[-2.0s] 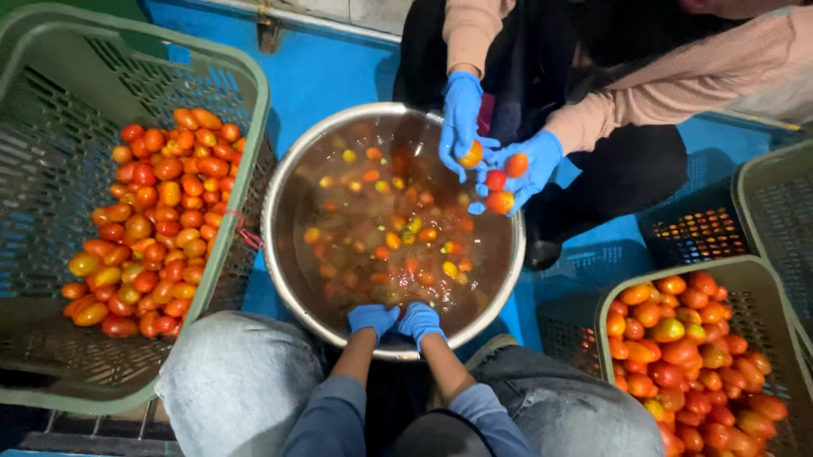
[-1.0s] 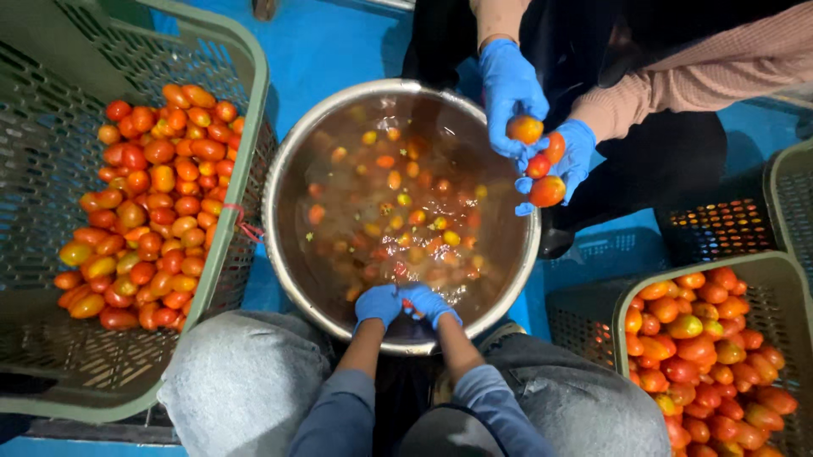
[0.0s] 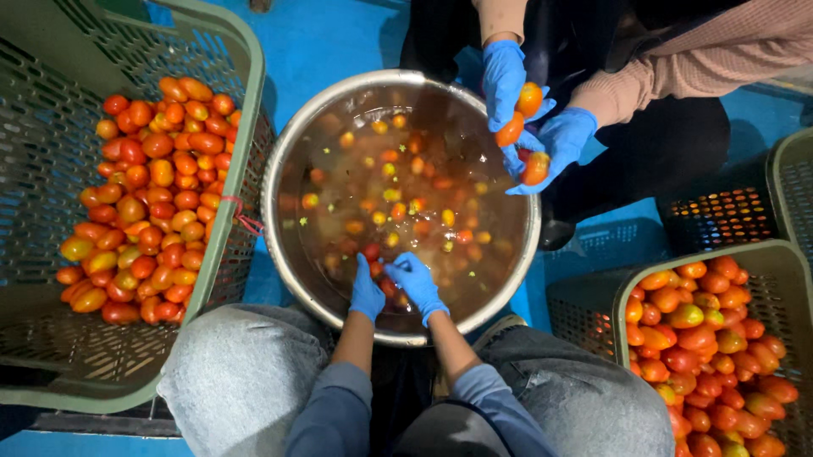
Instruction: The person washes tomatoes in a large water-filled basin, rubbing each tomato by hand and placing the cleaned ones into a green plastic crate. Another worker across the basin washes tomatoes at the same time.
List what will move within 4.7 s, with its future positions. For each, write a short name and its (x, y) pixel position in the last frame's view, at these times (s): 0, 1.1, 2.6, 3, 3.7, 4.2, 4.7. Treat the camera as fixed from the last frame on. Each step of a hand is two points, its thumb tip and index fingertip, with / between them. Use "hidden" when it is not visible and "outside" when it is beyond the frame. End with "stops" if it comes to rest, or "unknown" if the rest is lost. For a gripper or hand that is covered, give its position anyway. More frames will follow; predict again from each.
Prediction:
handful of red tomatoes: (379, 269) (369, 271) (402, 274) (409, 259) (401, 244) (176, 103) hidden
left hand: (354, 241)/(378, 237) (345, 240)/(356, 239) (402, 245)/(417, 241) (393, 232)/(416, 219) (372, 219)/(406, 211) (112, 76)/(140, 62) (126, 326)/(68, 308)
right hand: (377, 257)/(386, 257) (359, 283)/(362, 272) (415, 228)/(400, 229) (459, 219)/(428, 208) (480, 211)/(460, 204) (391, 263)/(403, 253) (365, 242)/(378, 227)

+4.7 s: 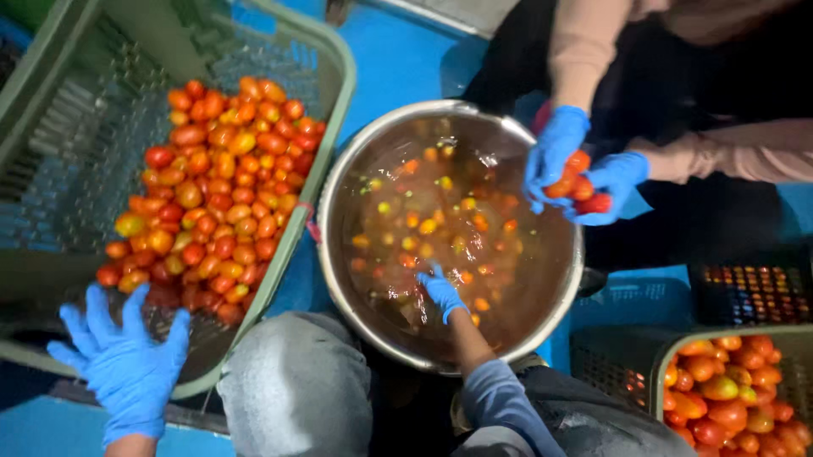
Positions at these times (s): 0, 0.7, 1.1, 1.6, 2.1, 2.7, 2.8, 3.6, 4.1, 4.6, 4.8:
handful of red tomatoes: hidden (371, 279) (372, 288) (363, 265) (355, 267) (433, 284) (441, 289) (443, 302) (444, 310) (441, 297) (440, 290)
left hand: (181, 315)/(133, 289) (176, 317)/(149, 299) (177, 314)/(152, 296) (177, 312)/(156, 297) (172, 311)/(155, 300) (305, 292)/(302, 265) (357, 290)/(351, 264) (416, 291)/(415, 288) (458, 289)/(451, 285) (420, 302)/(415, 299) (419, 285)/(413, 291)
right hand: (406, 263)/(417, 249) (353, 243)/(349, 236) (368, 257)/(353, 259) (344, 277)/(349, 247) (338, 289)/(338, 238) (432, 265)/(424, 253) (434, 266)/(425, 260) (425, 291)/(433, 283) (415, 316)/(406, 279) (424, 297)/(425, 293) (423, 310)/(429, 305)

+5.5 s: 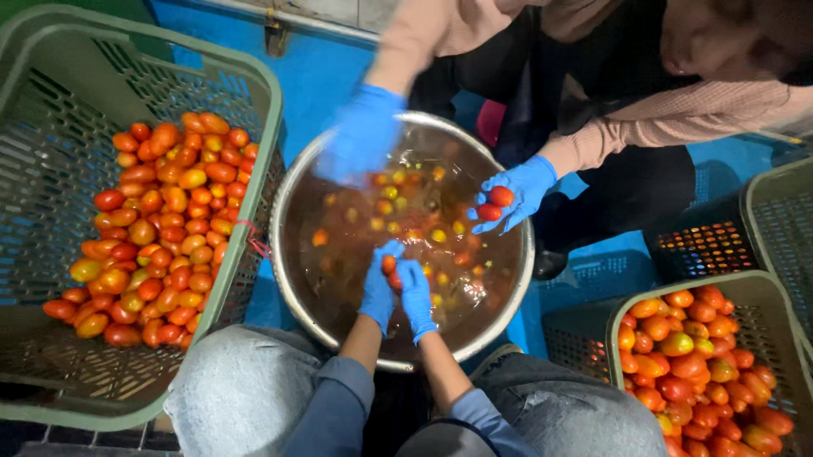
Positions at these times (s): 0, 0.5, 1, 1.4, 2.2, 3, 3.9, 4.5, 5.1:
handful of red tomatoes: (391, 272) (379, 270) (177, 139) hidden hidden hidden hidden hidden hidden
handful of red tomatoes: hidden hidden hidden hidden (416, 325) (426, 320) (397, 307) (403, 298) (406, 303)
left hand: (377, 237)/(400, 231) (356, 234)/(374, 234) (165, 107)/(149, 101) (147, 341)/(84, 317) (123, 355)/(101, 351) (442, 306)/(426, 294) (398, 282)/(408, 282) (395, 274)/(404, 272) (410, 284)/(412, 290)
right hand: (398, 253)/(394, 250) (390, 262)/(396, 253) (425, 263)/(439, 256) (401, 268)/(423, 235) (396, 316)/(387, 299) (396, 309)/(386, 298) (406, 286)/(393, 278) (417, 272)/(397, 273) (392, 302)/(390, 277)

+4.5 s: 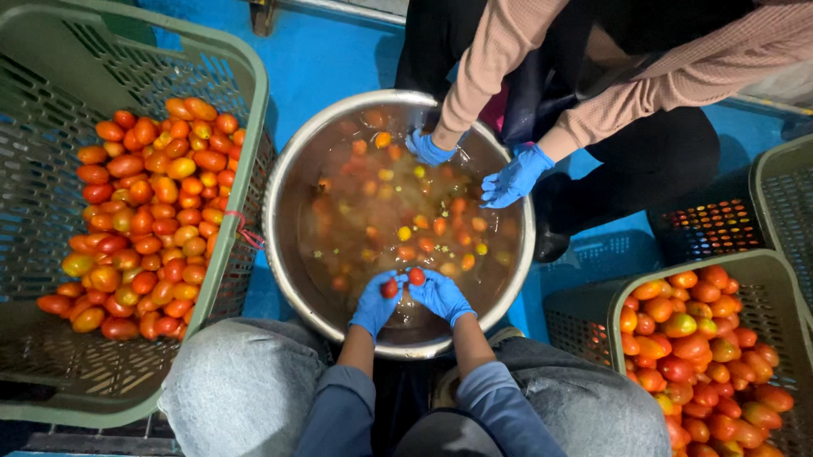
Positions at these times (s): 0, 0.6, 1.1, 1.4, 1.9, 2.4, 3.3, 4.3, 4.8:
handful of red tomatoes: (401, 283) (405, 288) (406, 283) (397, 302) (389, 306) (409, 298) (398, 310) (218, 151) hidden
left hand: (393, 259)/(402, 256) (408, 269)/(411, 274) (415, 271)/(416, 260) (408, 270)/(412, 274) (399, 272)/(399, 276) (426, 292)/(410, 264) (395, 257)/(422, 276) (159, 135)/(190, 126) (301, 165)/(267, 140)
right hand: (415, 256)/(395, 257) (391, 287)/(387, 262) (399, 263)/(396, 260) (389, 279)/(383, 276) (393, 310)/(396, 295) (390, 284)/(389, 292) (384, 274)/(385, 271) (382, 312)/(394, 279) (378, 327)/(373, 311)

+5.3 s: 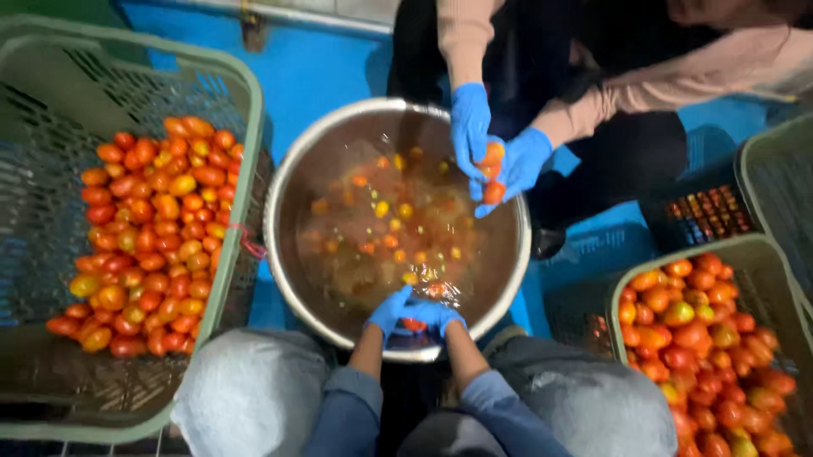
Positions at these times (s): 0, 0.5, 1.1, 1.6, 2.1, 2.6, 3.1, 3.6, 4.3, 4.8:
handful of red tomatoes: (413, 324) (409, 305) (407, 303) (403, 292) (404, 293) (395, 294) (400, 293) (372, 254) hidden hidden
left hand: (416, 273)/(426, 285) (421, 282)/(416, 273) (397, 270)/(413, 283) (400, 269)/(404, 259) (396, 269)/(406, 270) (419, 284)/(410, 275) (404, 260)/(418, 259) (360, 232)/(360, 225) (95, 161)/outside (277, 155)/(250, 136)
right hand: (383, 308)/(384, 299) (405, 273)/(394, 271) (407, 264)/(401, 278) (420, 260)/(418, 257) (421, 257)/(411, 261) (397, 281)/(390, 271) (400, 263)/(402, 258) (421, 246)/(424, 231) (362, 278)/(383, 246) (348, 321)/(345, 302)

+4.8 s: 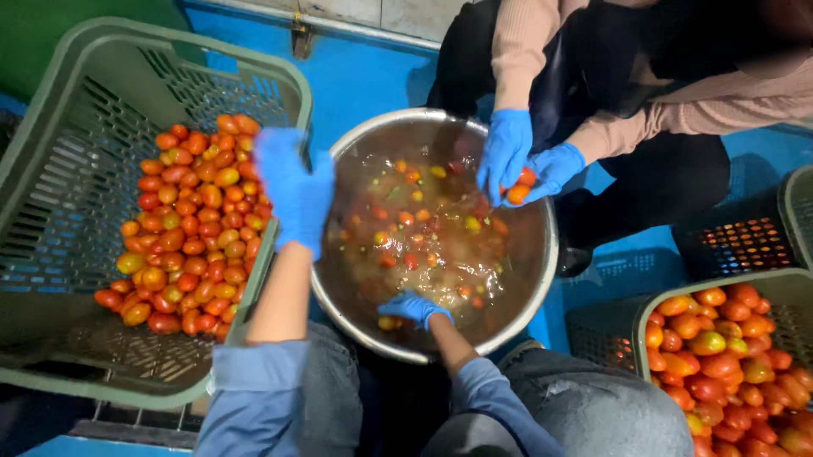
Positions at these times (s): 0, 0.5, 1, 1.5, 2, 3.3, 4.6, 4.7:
handful of red tomatoes: hidden (425, 321) (432, 321) hidden hidden (440, 270) (495, 251) (496, 250)
small orange-red tomato: hidden hidden hidden hidden hidden (428, 289) (432, 268) (429, 267)
left hand: (322, 154)/(300, 135) (425, 325)/(424, 302) (428, 326)/(415, 316) (430, 309)/(414, 309) (426, 309)/(421, 311) (421, 238)/(446, 255) (430, 242)/(456, 251) (429, 240)/(455, 248)
right hand: (371, 320)/(369, 302) (403, 308)/(396, 298) (410, 311)/(401, 306) (412, 318)/(415, 310) (412, 322)/(413, 307) (465, 236)/(432, 245) (519, 227)/(503, 226) (520, 228)/(510, 225)

